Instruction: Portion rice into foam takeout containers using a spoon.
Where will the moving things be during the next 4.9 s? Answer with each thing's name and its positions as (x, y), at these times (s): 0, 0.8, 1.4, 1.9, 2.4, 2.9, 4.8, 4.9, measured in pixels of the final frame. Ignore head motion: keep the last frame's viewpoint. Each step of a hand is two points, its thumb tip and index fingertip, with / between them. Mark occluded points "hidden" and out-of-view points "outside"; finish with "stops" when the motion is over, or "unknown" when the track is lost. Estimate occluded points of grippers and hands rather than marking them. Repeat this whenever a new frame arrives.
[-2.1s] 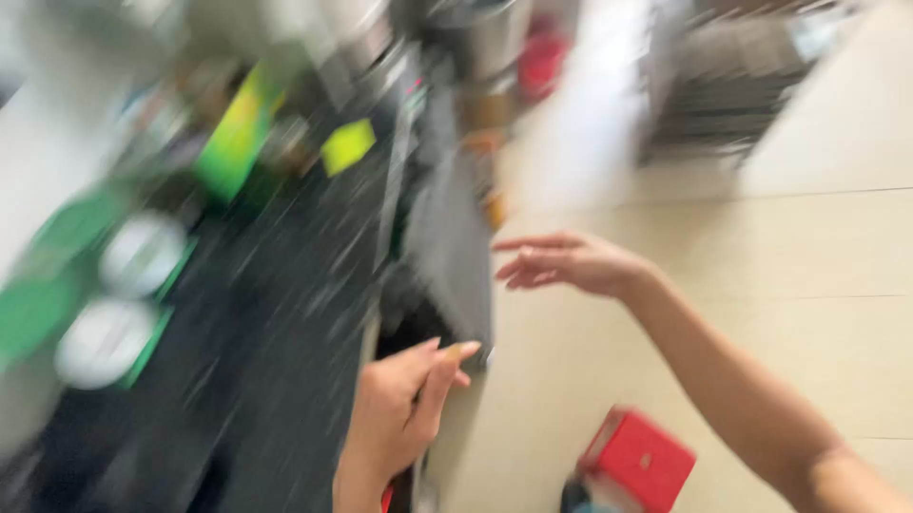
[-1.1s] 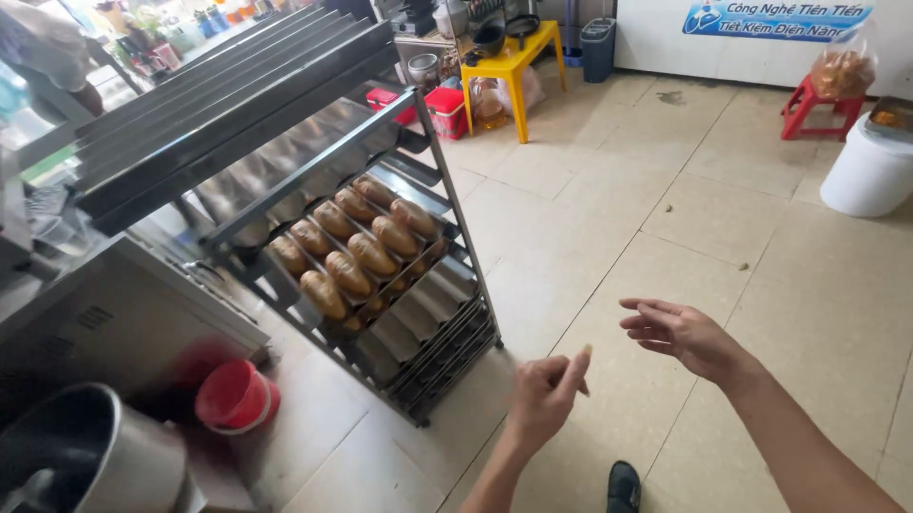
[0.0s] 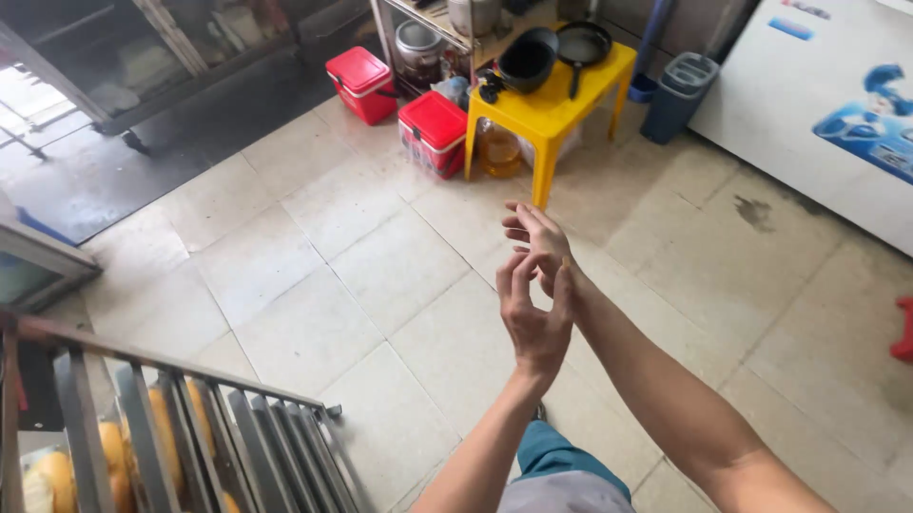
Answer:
left hand: (566, 271)/(546, 254) outside outside outside outside outside outside outside
right hand: (523, 206)/(507, 204) outside outside outside outside outside unknown

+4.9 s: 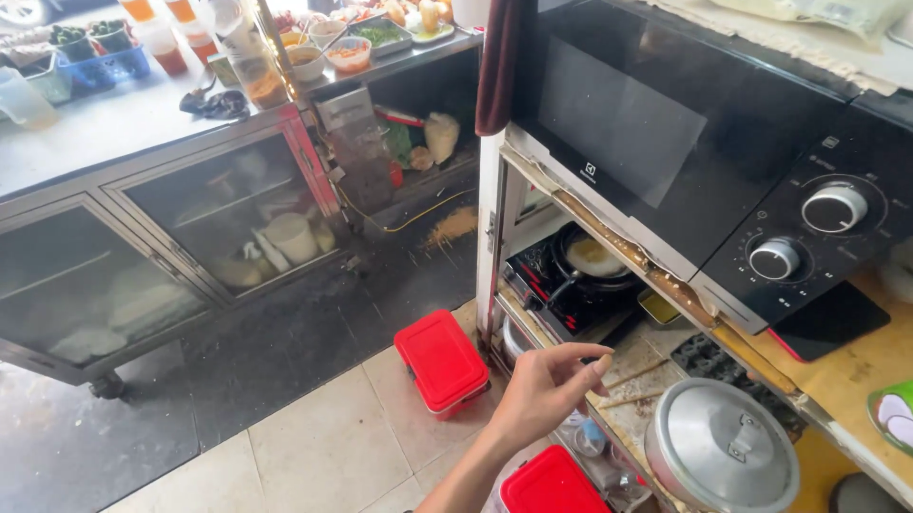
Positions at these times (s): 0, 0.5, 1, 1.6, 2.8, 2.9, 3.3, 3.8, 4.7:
white foam clamshell container: hidden hidden (542, 338) (418, 355) (433, 490) (431, 483) (462, 430) (492, 431) (447, 368)
red cooler lid: (552, 487) (552, 487) (552, 487) (552, 487) outside outside outside (590, 490) hidden
left hand: (605, 368)/(610, 359) (472, 339)/(498, 356) (468, 341)/(492, 337) (402, 332)/(415, 330) (447, 476)/(450, 480) (446, 470)/(448, 473) (461, 412)/(460, 416) (475, 400)/(473, 399) (431, 356)/(427, 361)

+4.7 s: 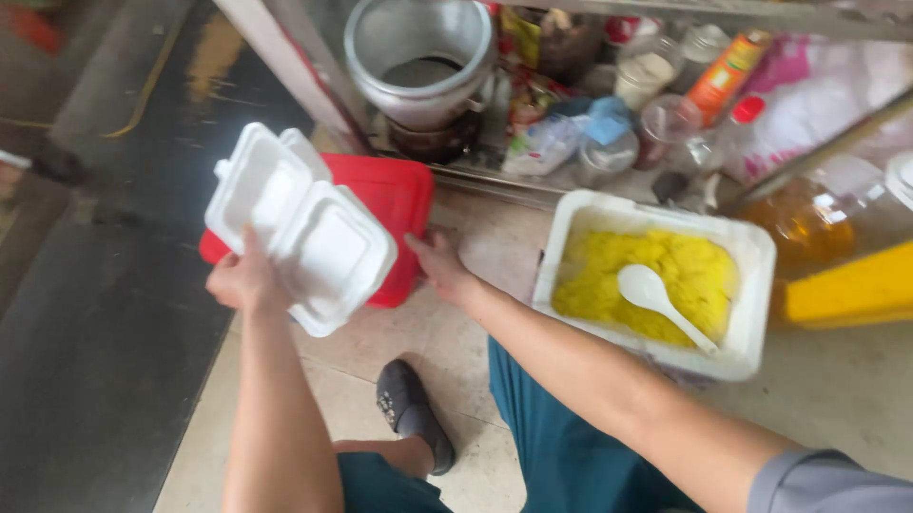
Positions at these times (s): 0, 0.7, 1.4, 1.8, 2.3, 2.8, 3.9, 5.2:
white foam clamshell container: (297, 228) (214, 176) (453, 358) (473, 347) (506, 330) (598, 308) (506, 352) (505, 349)
white plastic rice spoon: (659, 302) (640, 269) (618, 279) (604, 291) (646, 269) (642, 253) (625, 270) (603, 295)
left hand: (246, 231)/(251, 247) (138, 195)/(148, 197) (378, 306)/(387, 303) (409, 293)/(416, 277) (468, 270)/(475, 265) (505, 258)/(533, 249) (418, 323)/(437, 309) (418, 328)/(433, 315)
right hand: (417, 232)/(420, 230) (651, 288)/(656, 289) (623, 283)/(615, 281) (609, 301)/(624, 308) (664, 283)/(675, 293) (674, 266)/(655, 238) (636, 279)/(624, 275) (611, 310)/(600, 304)

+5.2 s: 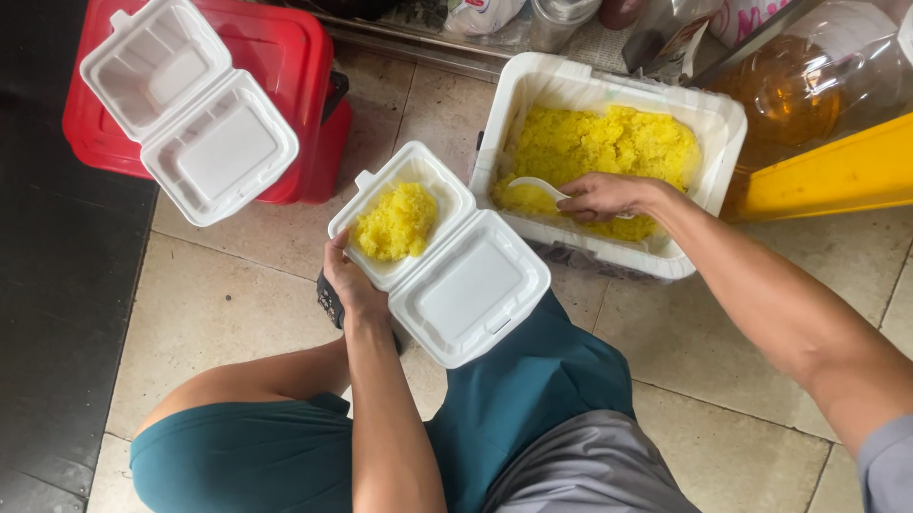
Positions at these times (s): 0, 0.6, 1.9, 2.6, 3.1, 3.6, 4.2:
white foam clamshell container: (435, 254) (498, 220) (566, 193) (328, 216) (104, 163) (158, 123) (158, 123)
white foam clamshell container: (188, 108) (188, 108) (188, 108) (188, 108) (300, 105) (392, 222) (434, 239)
white plastic rice spoon: (549, 191) (587, 131) (646, 88) (416, 116) (411, 50) (508, 166) (632, 167)
left hand: (340, 235)/(361, 220) (395, 200)/(425, 178) (400, 222)/(441, 165) (305, 255)/(309, 214) (84, 189)/(118, 184) (285, 207)/(289, 199) (376, 220)/(372, 207)
right hand: (560, 207)/(552, 201) (593, 162)/(592, 160) (615, 200)/(594, 186) (424, 143)/(393, 164) (385, 138)/(396, 123) (494, 227)/(500, 210) (654, 188)/(652, 186)

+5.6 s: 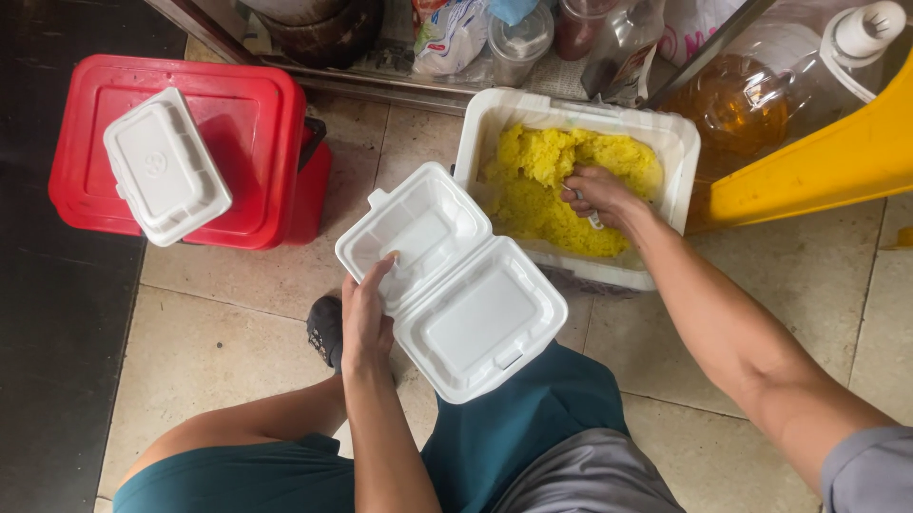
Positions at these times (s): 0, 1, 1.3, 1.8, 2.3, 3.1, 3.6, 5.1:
white foam clamshell container: (447, 279) (454, 258) (520, 264) (512, 247) (441, 282) (437, 289) (437, 293) (484, 259)
white plastic rice spoon: (571, 188) (580, 181) (575, 173) (530, 194) (558, 152) (535, 209) (516, 228) (482, 174)
left hand: (389, 257)/(393, 248) (383, 228)/(388, 218) (441, 187)/(470, 184) (422, 204)/(451, 192) (354, 260)/(375, 240) (346, 273)/(368, 254) (346, 274)/(364, 257) (431, 232)/(424, 218)
right hand: (566, 182)/(566, 185) (585, 196)/(574, 190) (599, 188)/(575, 189) (570, 203)/(549, 182) (582, 165)/(567, 149) (582, 207)/(549, 195) (539, 232)/(528, 222) (544, 215)/(505, 161)

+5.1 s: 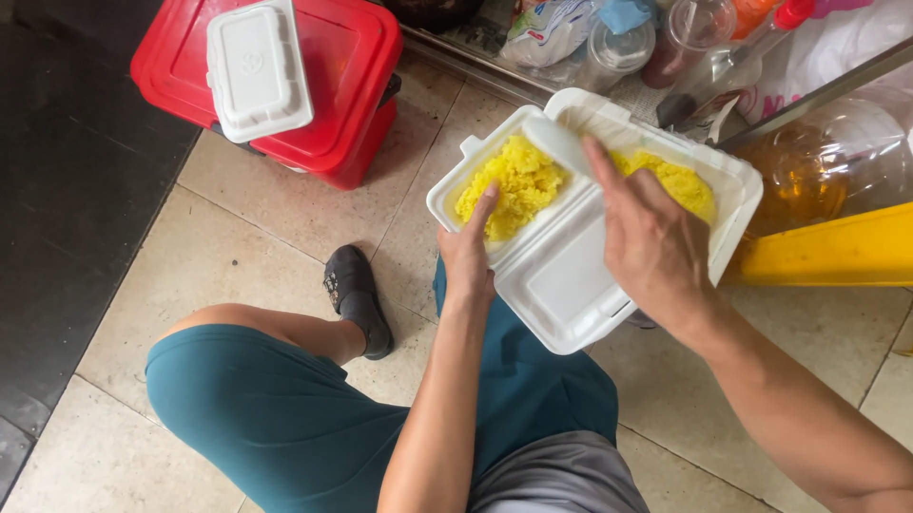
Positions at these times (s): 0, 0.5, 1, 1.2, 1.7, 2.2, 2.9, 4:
white foam clamshell container: (542, 228) (530, 239) (446, 263) (458, 265) (482, 260) (495, 232) (458, 246) (523, 215)
white plastic rice spoon: (564, 148) (575, 152) (602, 235) (595, 240) (582, 220) (628, 174) (580, 229) (522, 190)
left hand: (493, 193)/(485, 182) (466, 215)/(461, 200) (386, 222)/(393, 212) (399, 221)/(403, 213) (418, 213)/(431, 208) (399, 199)/(419, 193) (357, 219)/(376, 210) (415, 193)/(453, 171)
right hand: (608, 204)/(591, 141) (606, 200)/(591, 145) (633, 243)/(619, 232) (619, 250)/(609, 244) (608, 236)/(600, 221) (650, 196)/(640, 180) (605, 240)/(592, 231) (548, 221)/(537, 200)

